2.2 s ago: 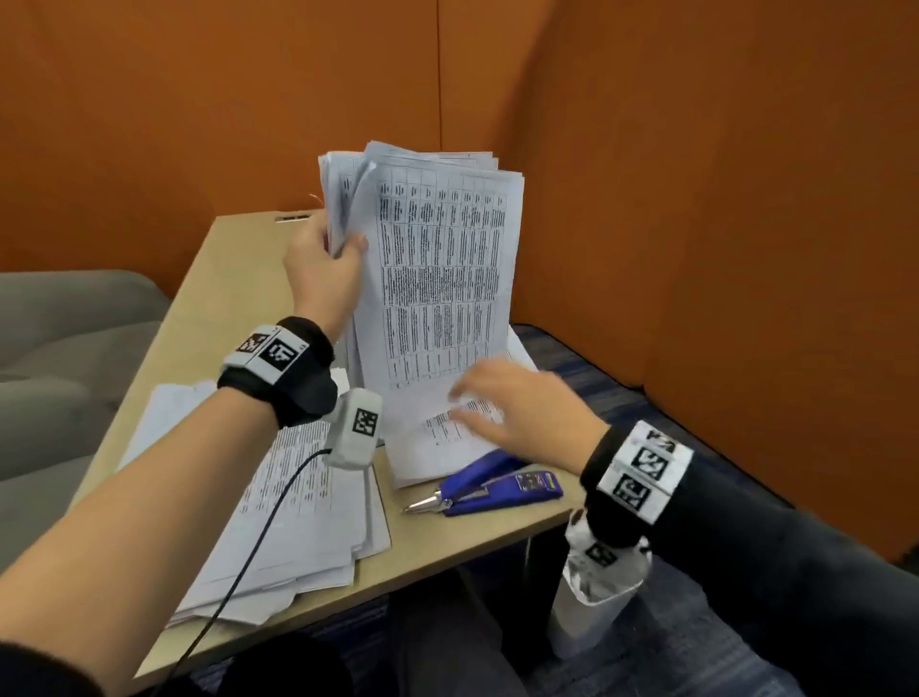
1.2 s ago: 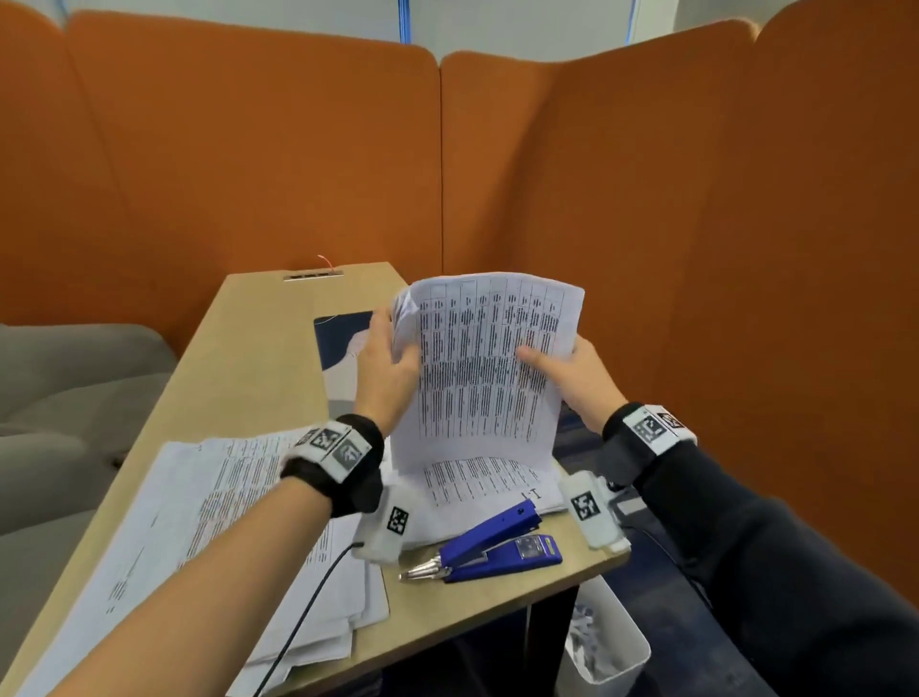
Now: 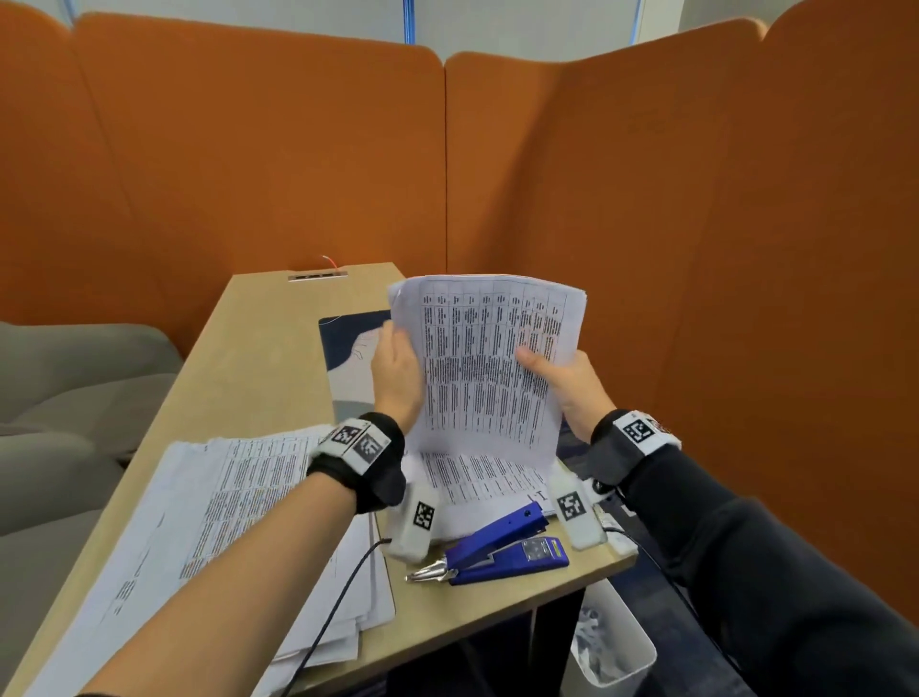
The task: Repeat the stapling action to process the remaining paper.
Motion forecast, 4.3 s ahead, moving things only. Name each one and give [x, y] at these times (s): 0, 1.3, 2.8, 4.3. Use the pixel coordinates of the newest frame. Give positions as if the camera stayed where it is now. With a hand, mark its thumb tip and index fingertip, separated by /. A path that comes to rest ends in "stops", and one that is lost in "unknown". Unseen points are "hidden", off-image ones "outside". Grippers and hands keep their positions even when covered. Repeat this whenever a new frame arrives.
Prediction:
blue stapler: [497, 548] [497, 548] [481, 561] [520, 241]
set of printed sheets: [485, 374] [476, 373] [402, 449] [508, 470]
left hand: [395, 321]/[420, 327] [387, 317]/[399, 279] [336, 400]/[343, 406] [489, 378]/[488, 370]
right hand: [519, 349]/[517, 338] [564, 291]/[553, 267] [495, 576]/[501, 539] [494, 240]/[512, 285]

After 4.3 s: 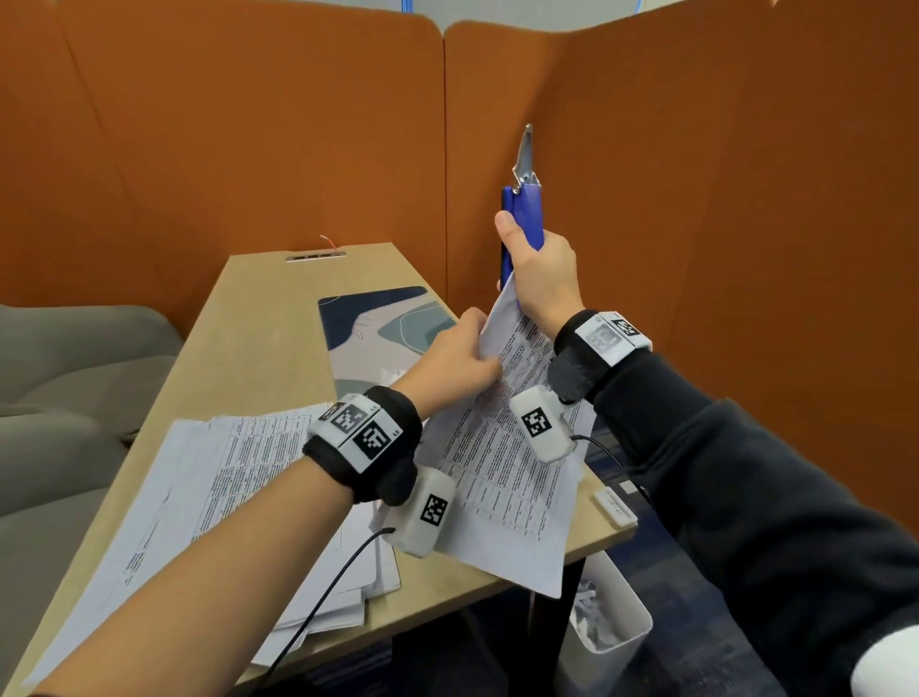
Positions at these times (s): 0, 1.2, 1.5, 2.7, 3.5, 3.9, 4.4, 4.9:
blue stapler: [524, 213] [497, 411] [496, 412] [587, 385] [497, 456] [470, 475] [463, 474] [455, 476]
set of printed sheets: [510, 446] [458, 394] stops
set of printed sheets: [244, 489] [290, 501] [272, 410] [414, 347] [451, 526] [455, 536] stops
left hand: [492, 353]/[490, 345] [231, 441]/[218, 445] [220, 323]/[201, 314] [396, 227]/[379, 233] [364, 440]/[360, 433] [399, 434]/[397, 429] [395, 458]/[385, 448] [394, 454]/[388, 451]
right hand: [497, 213]/[515, 258] [506, 385]/[495, 398] [507, 386]/[495, 393] [583, 352]/[577, 370] [466, 445]/[457, 404] [432, 458]/[422, 438] [428, 463]/[414, 446] [410, 459]/[393, 436]

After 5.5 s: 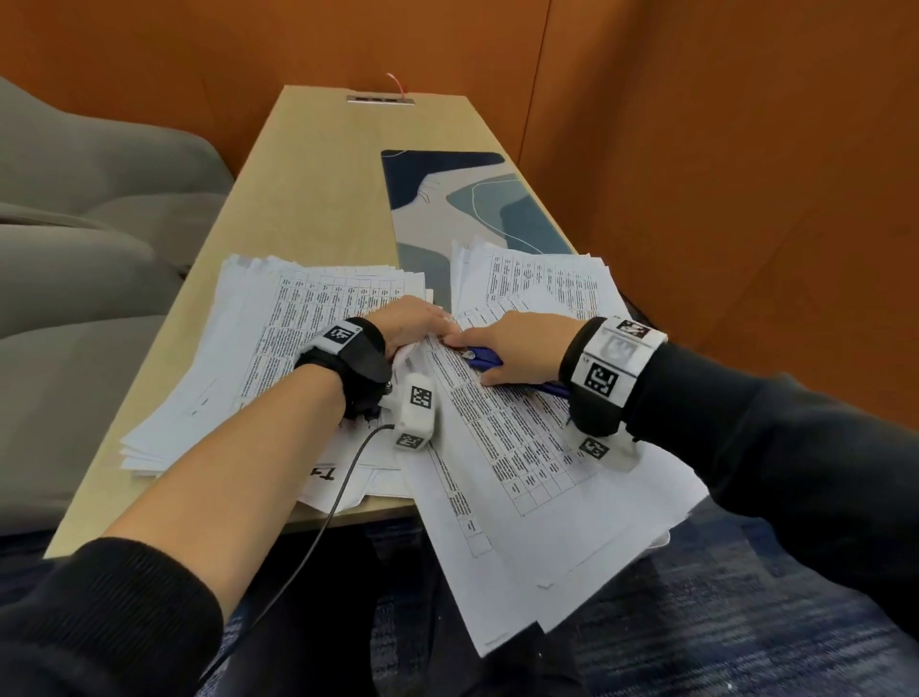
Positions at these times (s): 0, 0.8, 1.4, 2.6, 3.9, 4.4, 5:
blue stapler: [510, 368] [544, 369] [534, 366] [529, 364] [742, 433] [574, 386] [541, 419]
set of printed sheets: [531, 460] [536, 452] [533, 447] [527, 449] [543, 415] [543, 222] [584, 190]
left hand: [458, 333]/[460, 334] [461, 344]/[461, 336] [461, 346]/[461, 340] [465, 334]/[460, 340] [469, 362]/[457, 348] [501, 139]/[473, 97] [540, 109]/[525, 54]
right hand: [478, 372]/[445, 330] [507, 374]/[480, 334] [498, 366]/[470, 326] [481, 354]/[464, 330] [743, 457]/[712, 418] [558, 416]/[557, 368] [655, 214]/[684, 176]

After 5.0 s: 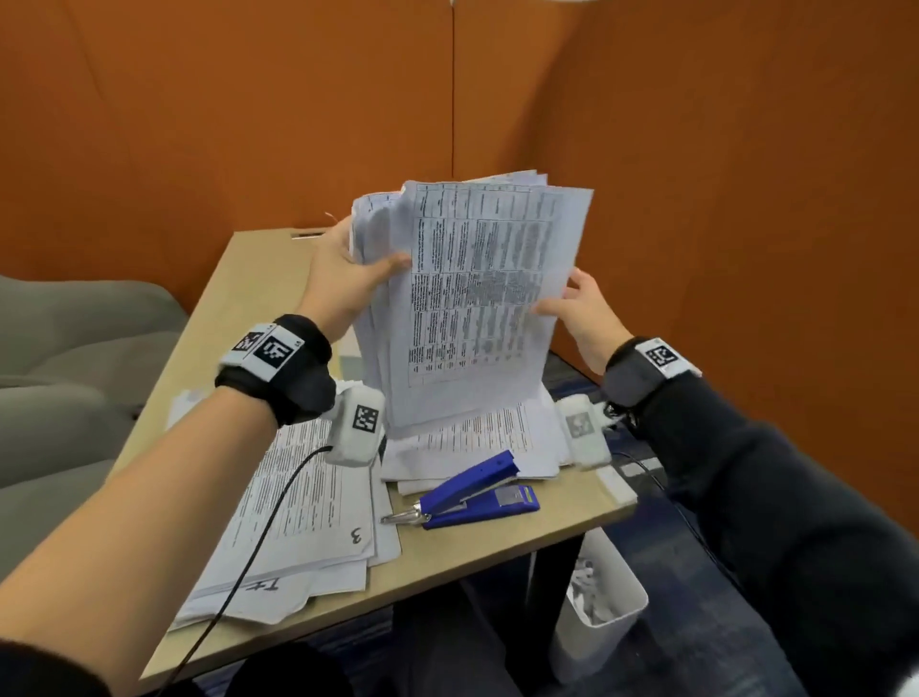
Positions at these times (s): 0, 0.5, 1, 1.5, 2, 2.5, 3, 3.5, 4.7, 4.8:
blue stapler: [471, 494] [471, 494] [471, 494] [471, 494] [471, 494] [471, 494] [462, 487] [523, 235] [546, 160] [527, 168]
set of printed sheets: [467, 302] [466, 321] [458, 319] [461, 322] [462, 298] [401, 364] [404, 382] [465, 382] [499, 395] [501, 395]
left hand: [414, 257]/[397, 223] [402, 298]/[411, 295] [376, 250]/[375, 209] [381, 235]/[393, 246] [366, 244]/[376, 251] [326, 288]/[333, 313] [345, 309]/[354, 320] [407, 281]/[416, 280] [463, 274]/[478, 232] [468, 275]/[483, 235]
right hand: [527, 310]/[547, 278] [504, 302]/[522, 278] [493, 281]/[494, 266] [507, 289]/[502, 279] [511, 293]/[503, 290] [454, 455]/[458, 423] [478, 502]/[496, 489] [510, 258]/[511, 239] [521, 160]/[535, 166] [502, 171]/[514, 181]

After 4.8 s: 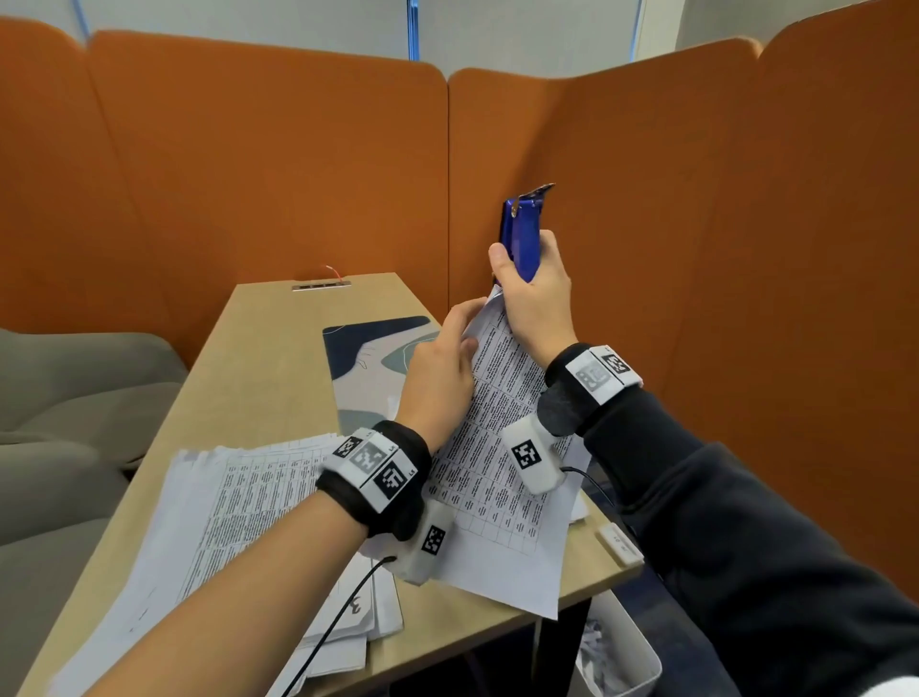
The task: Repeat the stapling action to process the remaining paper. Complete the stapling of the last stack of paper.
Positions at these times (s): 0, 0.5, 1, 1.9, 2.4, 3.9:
blue stapler: [523, 240] [524, 233] [555, 240] [485, 448] [482, 451] hidden
set of printed sheets: [503, 453] [518, 459] [512, 455] [457, 434] stops
set of printed sheets marked 3: [258, 510] [258, 510] [258, 510] [258, 510] [289, 557] [439, 543]
left hand: [469, 338]/[483, 300] [488, 334]/[480, 295] [463, 382]/[473, 373] [252, 489]/[218, 492] [249, 491]/[229, 503] [342, 398]/[350, 405]
right hand: [500, 243]/[510, 251] [502, 226]/[505, 249] [540, 224]/[536, 236] [476, 425]/[459, 436] [475, 430]/[456, 440] [534, 406]/[514, 404]

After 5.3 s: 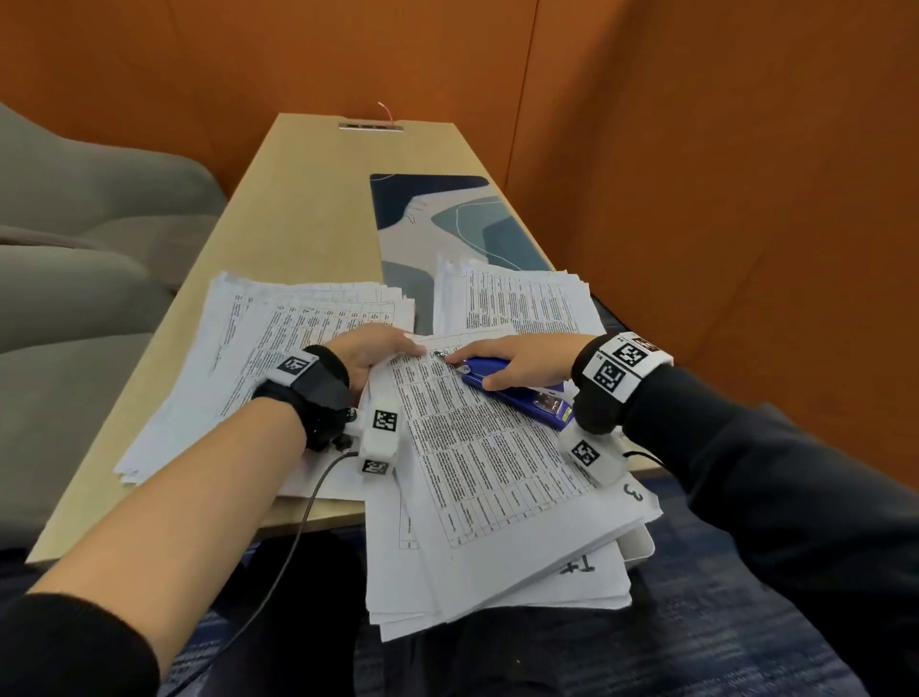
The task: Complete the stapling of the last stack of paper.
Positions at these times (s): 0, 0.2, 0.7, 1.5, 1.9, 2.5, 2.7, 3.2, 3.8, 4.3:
blue stapler: [517, 391] [510, 391] [493, 382] [459, 376] [513, 386] [513, 394] [507, 393] [521, 375] [568, 368] [534, 318]
set of printed sheets marked 3: [495, 467] [495, 469] [499, 473] [514, 481] [515, 483] [515, 481] [516, 480] [504, 476] [540, 438] [543, 453]
left hand: [418, 359]/[420, 360] [420, 363]/[422, 362] [418, 359]/[423, 355] [425, 360]/[415, 364] [425, 372]/[429, 365] [422, 370]/[430, 361] [422, 370]/[430, 363] [437, 344]/[444, 339] [486, 306]/[495, 329] [481, 318]/[483, 333]
right hand: [477, 381]/[448, 357] [472, 379]/[443, 354] [447, 366]/[424, 344] [449, 381]/[411, 350] [471, 396]/[445, 357] [471, 392]/[445, 353] [465, 387]/[438, 349] [467, 358]/[443, 329] [516, 353]/[488, 306] [549, 323]/[480, 297]

